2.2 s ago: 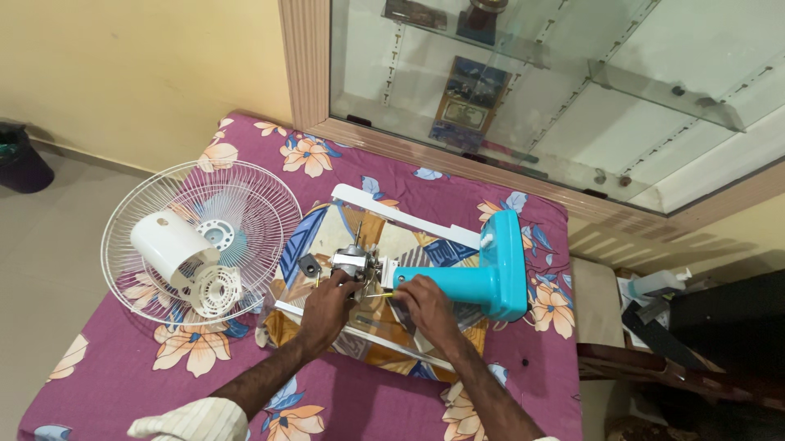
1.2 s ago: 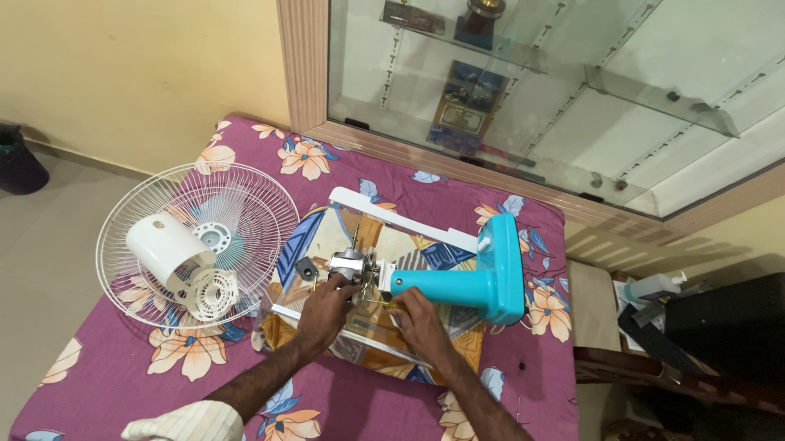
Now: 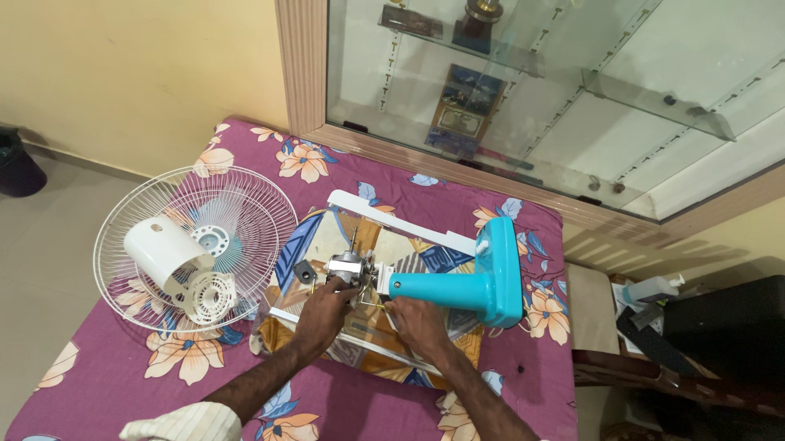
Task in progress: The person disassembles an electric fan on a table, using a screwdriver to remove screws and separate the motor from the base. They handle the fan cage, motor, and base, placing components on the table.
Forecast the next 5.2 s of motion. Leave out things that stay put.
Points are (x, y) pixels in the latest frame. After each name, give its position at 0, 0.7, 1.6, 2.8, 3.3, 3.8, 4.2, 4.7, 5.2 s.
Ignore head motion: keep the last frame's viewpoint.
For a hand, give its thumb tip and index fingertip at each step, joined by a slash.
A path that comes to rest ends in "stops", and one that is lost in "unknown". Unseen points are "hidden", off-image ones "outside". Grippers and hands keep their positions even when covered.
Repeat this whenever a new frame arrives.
small yellow-handled screwdriver: (383, 305) (382, 299) (386, 304) (380, 303) (383, 306) (393, 315) (398, 316) (362, 307) (367, 303)
left hand: (350, 310)/(357, 291) (351, 308)/(358, 291) (351, 310)/(359, 292) (349, 310)/(357, 294) (352, 311)/(363, 289) (351, 315)/(363, 293) (352, 311)/(350, 283) (340, 310)/(329, 287) (337, 309)/(326, 287)
right hand: (389, 302)/(399, 315) (384, 303)/(388, 294) (385, 309)/(391, 304) (381, 305)/(384, 307) (381, 308)/(387, 320) (392, 315)/(393, 325) (386, 321)/(394, 319) (360, 309)/(357, 290) (367, 308)/(360, 293)

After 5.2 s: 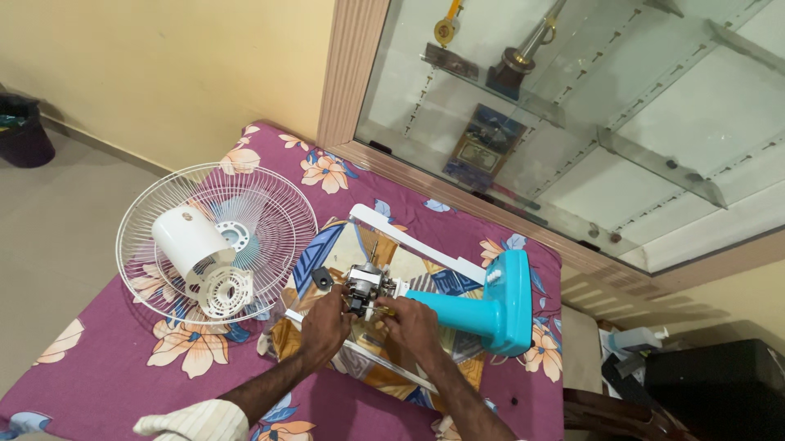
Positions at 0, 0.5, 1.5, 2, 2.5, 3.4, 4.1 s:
teal fan stand with exposed motor: (454, 311) (452, 309) (453, 308) (447, 307) (448, 308) (455, 308) (468, 319)
small yellow-handled screwdriver: (383, 314) (383, 314) (431, 305) (426, 300) (422, 296) (432, 290) (468, 304)
left hand: (354, 316)/(346, 293) (354, 316)/(346, 292) (341, 308)/(338, 287) (370, 300)/(371, 301) (362, 290)/(349, 308) (368, 303)/(364, 302) (402, 303)/(396, 275)
right hand: (382, 319)/(377, 303) (387, 318)/(377, 302) (423, 312)/(432, 307) (369, 309)/(383, 302) (420, 323)/(423, 295) (424, 323)/(434, 300) (442, 334)/(462, 309)

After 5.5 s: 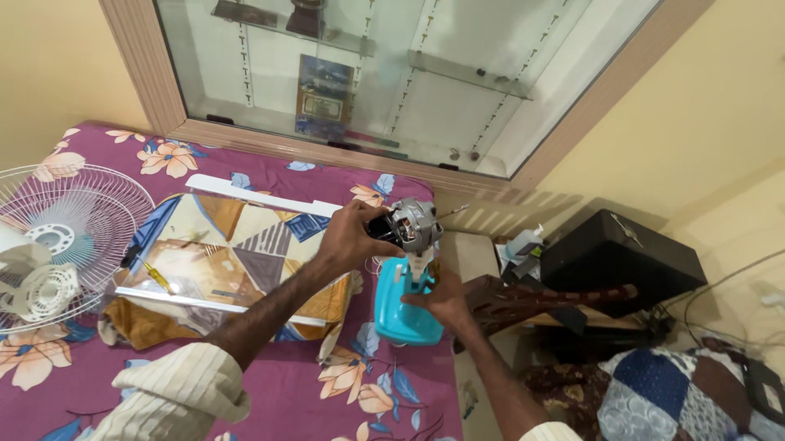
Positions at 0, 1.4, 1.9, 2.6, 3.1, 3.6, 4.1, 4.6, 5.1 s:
small yellow-handled screwdriver: (435, 268) (420, 281) (413, 275) (424, 276) (419, 270) (418, 269) (421, 272) (430, 271) (438, 271)
left hand: (399, 258)/(385, 211) (401, 261)/(406, 218) (390, 259)/(399, 216) (402, 248)/(403, 207) (406, 251)/(394, 216) (399, 247)/(386, 212) (381, 235)/(390, 203) (386, 247)/(382, 211) (401, 255)/(402, 218)
right hand: (401, 299)/(418, 268) (386, 289)/(413, 273) (378, 285)/(406, 277) (394, 293)/(413, 272) (386, 286)/(401, 257) (386, 285)/(402, 263) (391, 286)/(405, 264) (409, 289)/(411, 256) (411, 292)/(424, 261)

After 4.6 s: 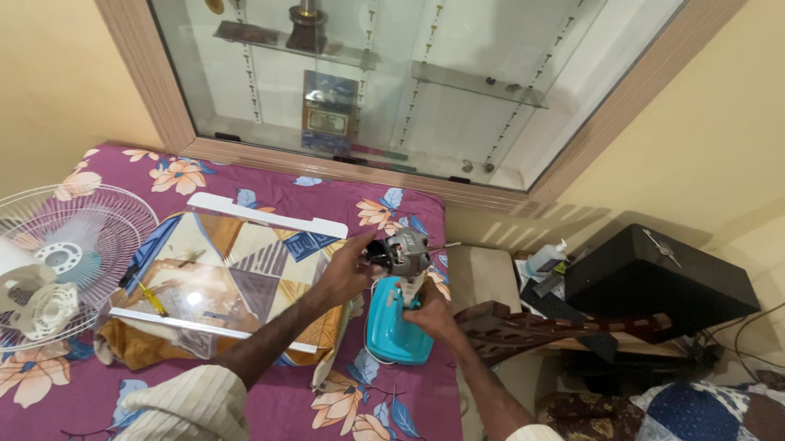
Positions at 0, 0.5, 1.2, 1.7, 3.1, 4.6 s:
teal fan stand with exposed motor: (402, 298) (406, 299) (394, 305) (392, 309) (392, 316) (388, 315)
small yellow-handled screwdriver: (428, 295) (437, 294) (423, 299) (412, 303) (426, 295) (430, 301)
left hand: (378, 270)/(374, 232) (392, 279)/(394, 240) (383, 289)/(373, 243) (383, 319)/(384, 292) (383, 323)/(373, 296) (381, 308)/(384, 270)
right hand: (405, 314)/(408, 279) (408, 317)/(423, 284) (388, 322)/(403, 288) (377, 312)/(401, 311) (384, 309)/(403, 288) (397, 305)/(409, 289)

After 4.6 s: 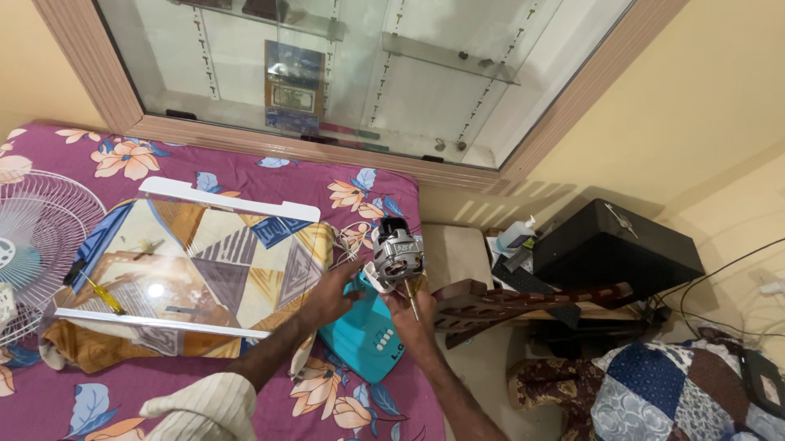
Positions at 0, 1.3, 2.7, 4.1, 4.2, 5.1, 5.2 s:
small yellow-handled screwdriver: (415, 287) (460, 279) (460, 296) (454, 304) (451, 312) (433, 324) (435, 319)
left hand: (364, 295)/(366, 257) (366, 295)/(367, 271) (362, 269)/(361, 253) (366, 279)/(358, 248) (365, 277)/(361, 249) (367, 295)/(370, 273) (367, 295)/(370, 273)
right hand: (381, 293)/(393, 276) (431, 287)/(452, 286) (436, 291)/(444, 301) (435, 295)/(442, 308) (434, 301)/(441, 319) (405, 318)/(423, 330) (408, 317)/(422, 318)

